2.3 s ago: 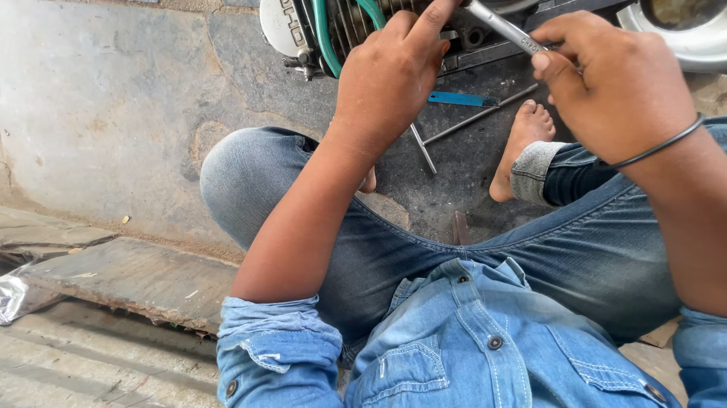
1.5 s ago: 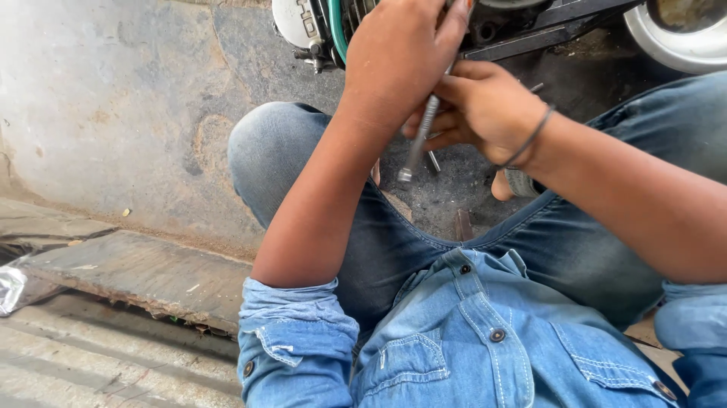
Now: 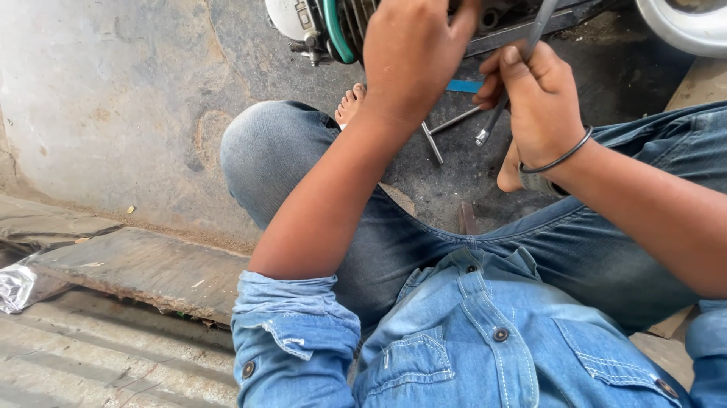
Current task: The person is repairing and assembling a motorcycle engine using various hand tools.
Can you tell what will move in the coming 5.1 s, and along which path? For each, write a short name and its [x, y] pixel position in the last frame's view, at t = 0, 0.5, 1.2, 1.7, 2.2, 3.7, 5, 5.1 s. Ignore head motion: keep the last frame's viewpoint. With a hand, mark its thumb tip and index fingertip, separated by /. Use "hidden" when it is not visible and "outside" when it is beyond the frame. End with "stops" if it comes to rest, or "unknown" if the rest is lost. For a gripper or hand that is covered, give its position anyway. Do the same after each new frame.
silver double-ended ring spanner: [523, 61] [526, 61] [508, 67] [503, 78] [502, 78] [499, 81] [486, 86] [483, 84]
right hand: [508, 51]/[487, 71] [513, 51]/[492, 68] [498, 58]/[480, 71] [495, 53]/[476, 71] [491, 55]/[472, 72] [487, 56]/[468, 75] [480, 52]/[471, 41] [479, 51]/[471, 43]

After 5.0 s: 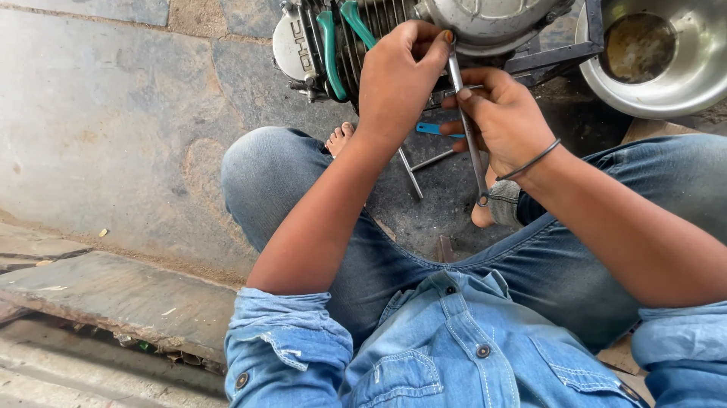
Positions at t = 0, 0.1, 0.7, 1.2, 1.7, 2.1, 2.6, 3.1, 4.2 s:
silver double-ended ring spanner: [467, 120] [464, 118] [442, 111] [407, 108] [447, 103] [532, 92] [446, 107] [402, 60] [469, 108]
left hand: [447, 35]/[443, 37] [446, 34]/[440, 38] [450, 74]/[448, 74] [422, 56]/[436, 74] [447, 46]/[457, 62] [442, 72]/[437, 70] [428, 71]/[422, 21] [402, 29]/[414, 19] [444, 52]/[449, 15]
right hand: [463, 90]/[454, 81] [462, 89]/[454, 83] [452, 88]/[431, 101] [410, 86]/[396, 90] [438, 84]/[437, 106] [513, 74]/[513, 57] [445, 85]/[460, 94] [416, 43]/[402, 59] [464, 79]/[453, 81]

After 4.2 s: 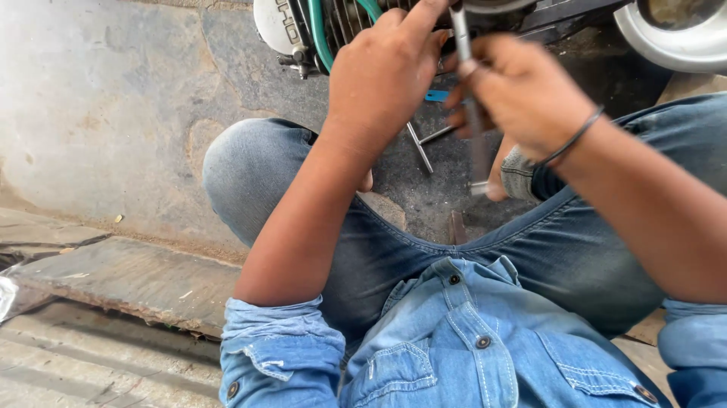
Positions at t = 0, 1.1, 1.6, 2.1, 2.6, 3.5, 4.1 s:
silver double-ended ring spanner: [470, 96] [511, 53] [523, 73] [531, 85] [548, 42] [532, 79] [402, 108]
left hand: [438, 35]/outside [422, 49]/outside [490, 48]/[476, 39] [469, 49]/[469, 15] [455, 47]/[455, 3] [438, 45]/[426, 27] outside
right hand: [462, 64]/[452, 66] [458, 14]/[486, 44] unknown

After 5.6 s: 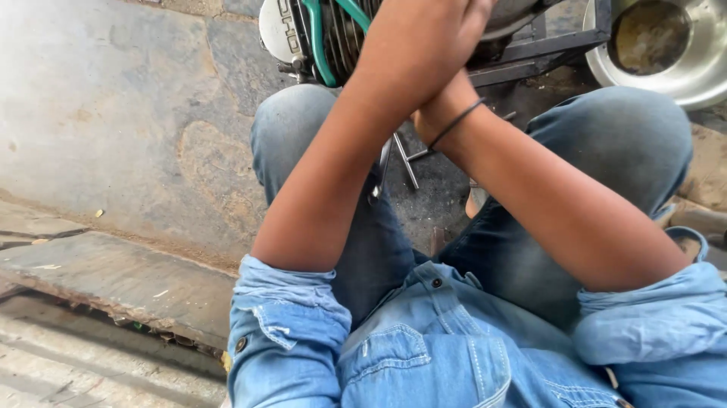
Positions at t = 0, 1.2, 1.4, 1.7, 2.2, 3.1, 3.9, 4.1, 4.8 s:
silver double-ended ring spanner: [403, 108] [498, 41] [525, 47] [567, 61] [556, 57] [416, 96] [503, 96] [502, 89] [443, 110]
left hand: [497, 4]/outside outside/[394, 11] [431, 30]/[428, 8] [445, 40]/[448, 5] [442, 65]/[450, 3] [433, 39]/[437, 11] [443, 47]/[436, 0] [447, 52]/outside [439, 52]/outside
right hand: [417, 46]/[397, 49] [512, 64]/[508, 32] [541, 64]/[528, 32] [584, 63]/[572, 55] [572, 55]/[561, 67] [414, 97]/[399, 102] [495, 69]/[476, 67] [491, 71]/[481, 48] [446, 117]/[431, 113]

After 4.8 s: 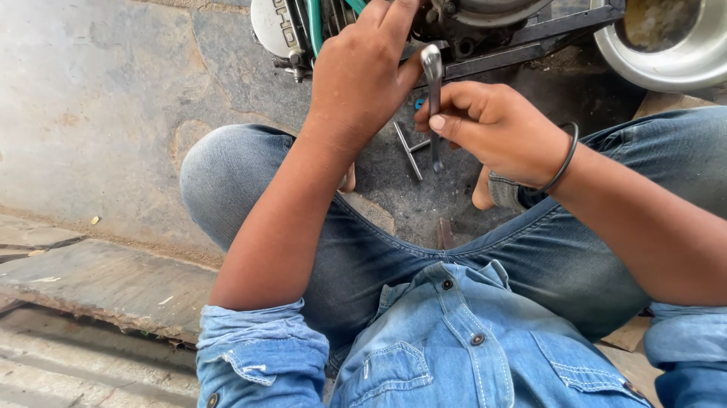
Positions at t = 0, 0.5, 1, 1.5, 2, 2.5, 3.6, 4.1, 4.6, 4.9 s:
silver double-ended ring spanner: [435, 113] [509, 97] [504, 87] [398, 94] [509, 88] [448, 107] [490, 80] [501, 79] [387, 104] [406, 134]
left hand: [427, 51]/outside [429, 55]/[414, 1] [431, 58]/[417, 10] [406, 10]/outside [420, 63]/[397, 14] [430, 41]/[409, 21] [421, 36]/outside [427, 57]/outside [384, 29]/outside [378, 3]/outside
right hand: [438, 121]/[422, 116] [488, 73]/[476, 74] [484, 60]/[476, 68] [407, 75]/[394, 84] [486, 61]/[481, 61] [437, 61]/[451, 55] [456, 40]/[443, 35] [473, 41]/[459, 39] [403, 50]/[395, 49] [409, 100]/[397, 100]

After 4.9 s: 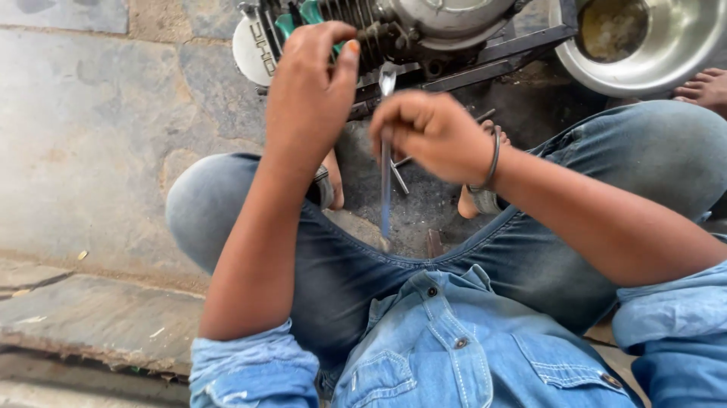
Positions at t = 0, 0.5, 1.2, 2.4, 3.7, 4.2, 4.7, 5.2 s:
silver double-ended ring spanner: [386, 156] [430, 121] [455, 108] [415, 113] [423, 110] [443, 111] [462, 99] [461, 100]
left hand: [353, 46]/[350, 32] [375, 72]/[364, 57] [386, 75]/[371, 59] [422, 105]/[442, 115] [429, 109]/[442, 129] [453, 98]/[473, 124] [469, 85]/[487, 98] [444, 59]/[453, 63]
right hand: [386, 126]/[376, 127] [419, 93]/[409, 95] [426, 63]/[418, 65] [417, 66]/[401, 86] [412, 59]/[409, 93] [417, 51]/[415, 87] [445, 68]/[430, 79] [463, 81]/[452, 59]

